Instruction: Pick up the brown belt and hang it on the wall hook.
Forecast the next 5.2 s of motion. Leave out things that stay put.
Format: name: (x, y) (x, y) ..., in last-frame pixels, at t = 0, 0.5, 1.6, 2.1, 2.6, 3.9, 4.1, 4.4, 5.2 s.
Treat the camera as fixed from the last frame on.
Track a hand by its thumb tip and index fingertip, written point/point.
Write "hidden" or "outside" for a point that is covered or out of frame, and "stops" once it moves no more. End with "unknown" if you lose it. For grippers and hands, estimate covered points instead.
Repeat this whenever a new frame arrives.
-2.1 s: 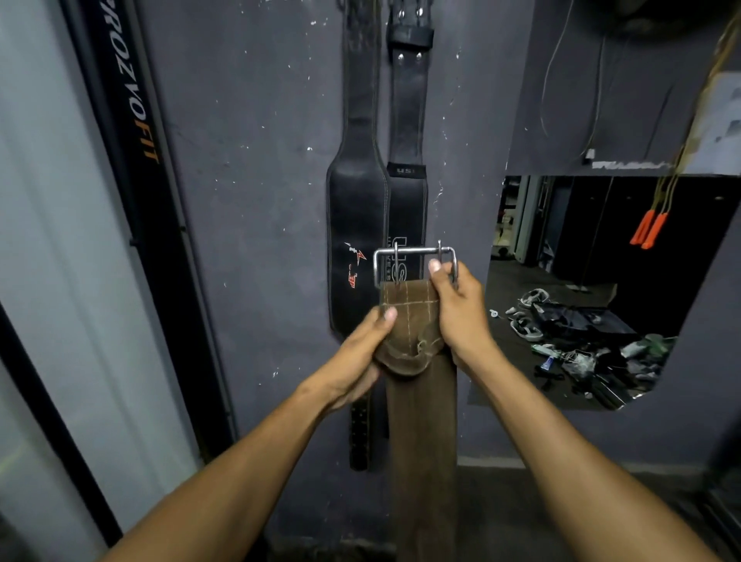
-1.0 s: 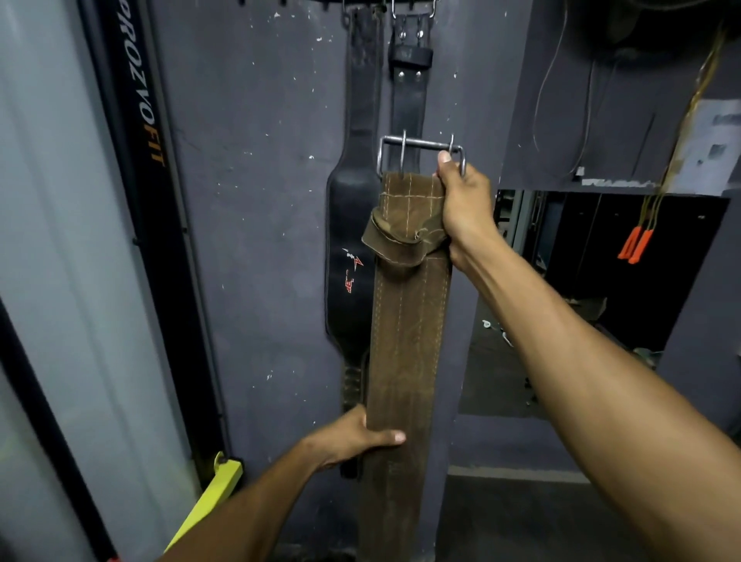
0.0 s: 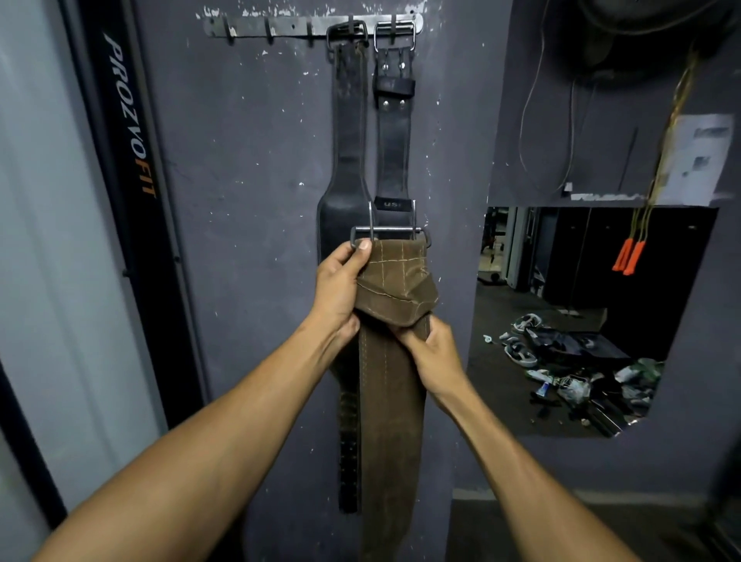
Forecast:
brown leather weightlifting belt: (391, 394) (380, 379) (351, 269) (336, 190) (340, 191) (333, 267) (335, 280) (334, 288) (328, 303)
left hand: (373, 247)/(379, 246) (353, 201)/(359, 202) (316, 125)/(299, 103) (289, 19)/outside (289, 80)/(304, 91) (302, 251)/(317, 254) (315, 316)/(325, 312) (320, 368)/(325, 363) (306, 420)/(301, 412)
right hand: (391, 324)/(392, 312) (379, 418)/(377, 408) (351, 127)/(371, 101) (316, 22)/(329, 3) (317, 81)/(328, 70) (321, 248)/(313, 252) (324, 304)/(317, 303) (327, 358)/(326, 349) (328, 415)/(336, 417)

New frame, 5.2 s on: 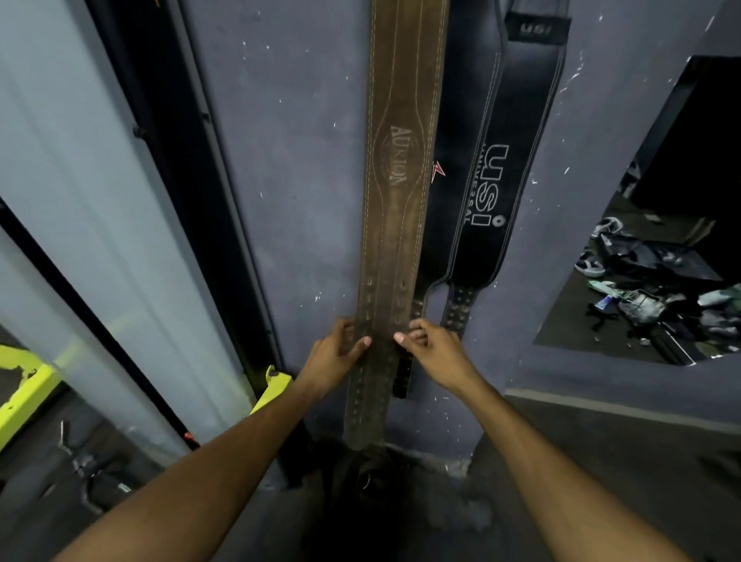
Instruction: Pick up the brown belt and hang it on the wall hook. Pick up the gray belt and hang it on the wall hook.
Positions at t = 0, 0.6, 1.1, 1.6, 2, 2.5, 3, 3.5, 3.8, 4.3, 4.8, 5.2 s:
brown leather weightlifting belt: (396, 191) (374, 71) stops
gray suede weightlifting belt: (370, 479) (370, 479) (370, 479) (370, 479) (370, 479) (371, 470) (365, 476) (360, 445) (364, 434) (380, 360) (375, 335) (366, 337)
left hand: (370, 337)/(363, 326) (352, 401)/(342, 395) (348, 440)/(341, 441) (353, 481)/(347, 486) (349, 512)/(347, 515) (355, 503)/(355, 502) (352, 510)/(353, 513) (353, 443)/(353, 444) (347, 399)/(357, 409) (362, 284)/(372, 291) (373, 267)/(384, 242) (335, 263)/(368, 289)
right hand: (395, 335)/(403, 335) (394, 389)/(399, 395) (386, 423)/(392, 432) (375, 479)/(380, 484) (378, 498)/(376, 494) (386, 502)/(384, 498) (377, 494)/(372, 492) (367, 441)/(363, 436) (372, 431)/(364, 420) (382, 390)/(377, 388) (444, 277)/(402, 279) (388, 271)/(375, 264)

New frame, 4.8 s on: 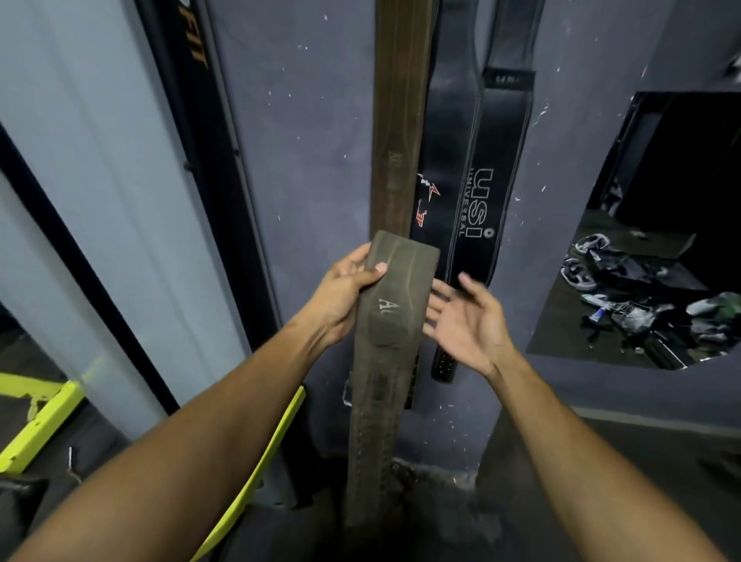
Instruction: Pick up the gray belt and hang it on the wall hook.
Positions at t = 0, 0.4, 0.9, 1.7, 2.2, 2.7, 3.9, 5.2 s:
gray suede weightlifting belt: (388, 330) (378, 332) (407, 335) (400, 363) (408, 356) (418, 368) (419, 262) (410, 268)
left hand: (386, 269)/(393, 250) (354, 268)/(380, 290) (403, 271)/(403, 238) (394, 260)/(399, 259) (407, 234)/(399, 249) (420, 227)/(418, 238) (414, 291)/(424, 286) (391, 22)/(402, 45)
right hand: (444, 275)/(409, 280) (397, 274)/(386, 268) (465, 225)/(420, 254) (439, 258)/(442, 273) (434, 241)/(443, 227) (449, 225)/(440, 228) outside/(451, 21) (404, 262)/(404, 253)

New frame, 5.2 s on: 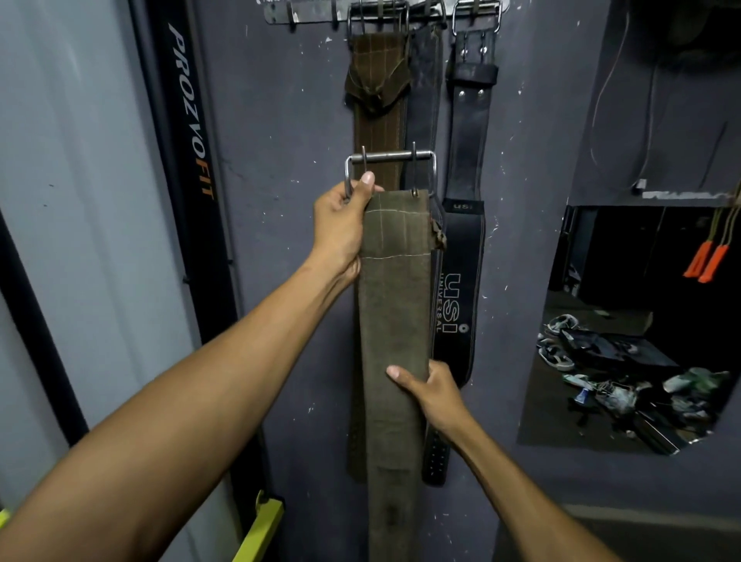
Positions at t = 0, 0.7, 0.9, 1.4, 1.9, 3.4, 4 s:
gray suede weightlifting belt: (395, 371) (393, 370) (395, 355) (378, 259) (346, 178) (363, 257) (357, 298)
left hand: (371, 183)/(379, 199) (386, 186)/(394, 201) (396, 180)/(400, 193) (362, 125)/(326, 83) (320, 23)/outside (327, 232)/(344, 244) (341, 329)/(354, 335)
right hand: (389, 365)/(388, 357) (434, 267)/(428, 257) (436, 190)/(449, 169) (387, 100)/(406, 70) outside (347, 244)/(337, 246) (351, 335)/(347, 339)

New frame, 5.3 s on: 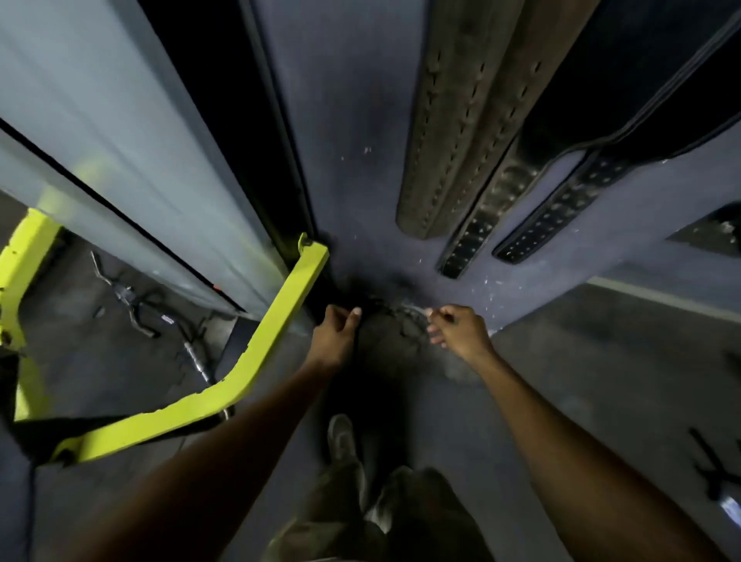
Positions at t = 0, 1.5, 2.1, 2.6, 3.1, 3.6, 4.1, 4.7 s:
gray suede weightlifting belt: hidden (398, 358) (412, 342) (465, 330) (647, 398) outside hidden hidden
left hand: (357, 310)/(349, 325) (396, 356)/(393, 354) (404, 343)/(406, 342) (458, 285)/(460, 284) outside/(719, 224) unknown
right hand: (428, 312)/(428, 324) (416, 359)/(408, 370) (427, 329)/(423, 330) (486, 331)/(490, 337) outside unknown

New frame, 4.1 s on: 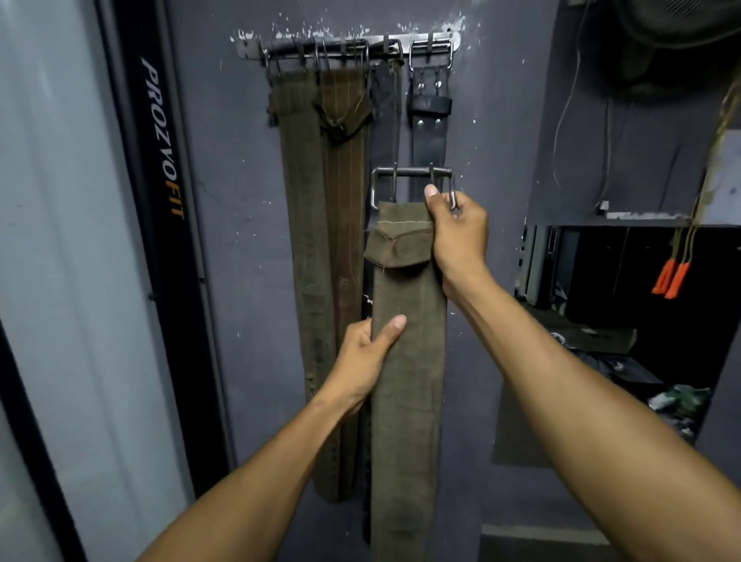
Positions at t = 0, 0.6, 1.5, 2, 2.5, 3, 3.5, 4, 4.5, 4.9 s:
gray suede weightlifting belt: (408, 377) (418, 374) (407, 387) (389, 378) (363, 365) (320, 299) (274, 203) (267, 188) (269, 198) (270, 223)
left hand: (404, 316)/(414, 319) (429, 434)/(426, 423) (387, 224)/(396, 233) (362, 194)/(371, 204) (333, 193)/(342, 201) (298, 166)/(284, 165) (245, 73)/(229, 53) (241, 76)/(235, 62) (233, 114)/(254, 133) (249, 177)/(266, 180)
right hand: (429, 187)/(436, 214) (434, 173)/(441, 199) (416, 297)/(401, 318) (382, 405)/(383, 394) (375, 365)/(369, 357) (325, 181)/(347, 158) (259, 61)/(280, 40) (247, 67)/(267, 53) (260, 126)/(267, 114) (269, 177)/(267, 188)

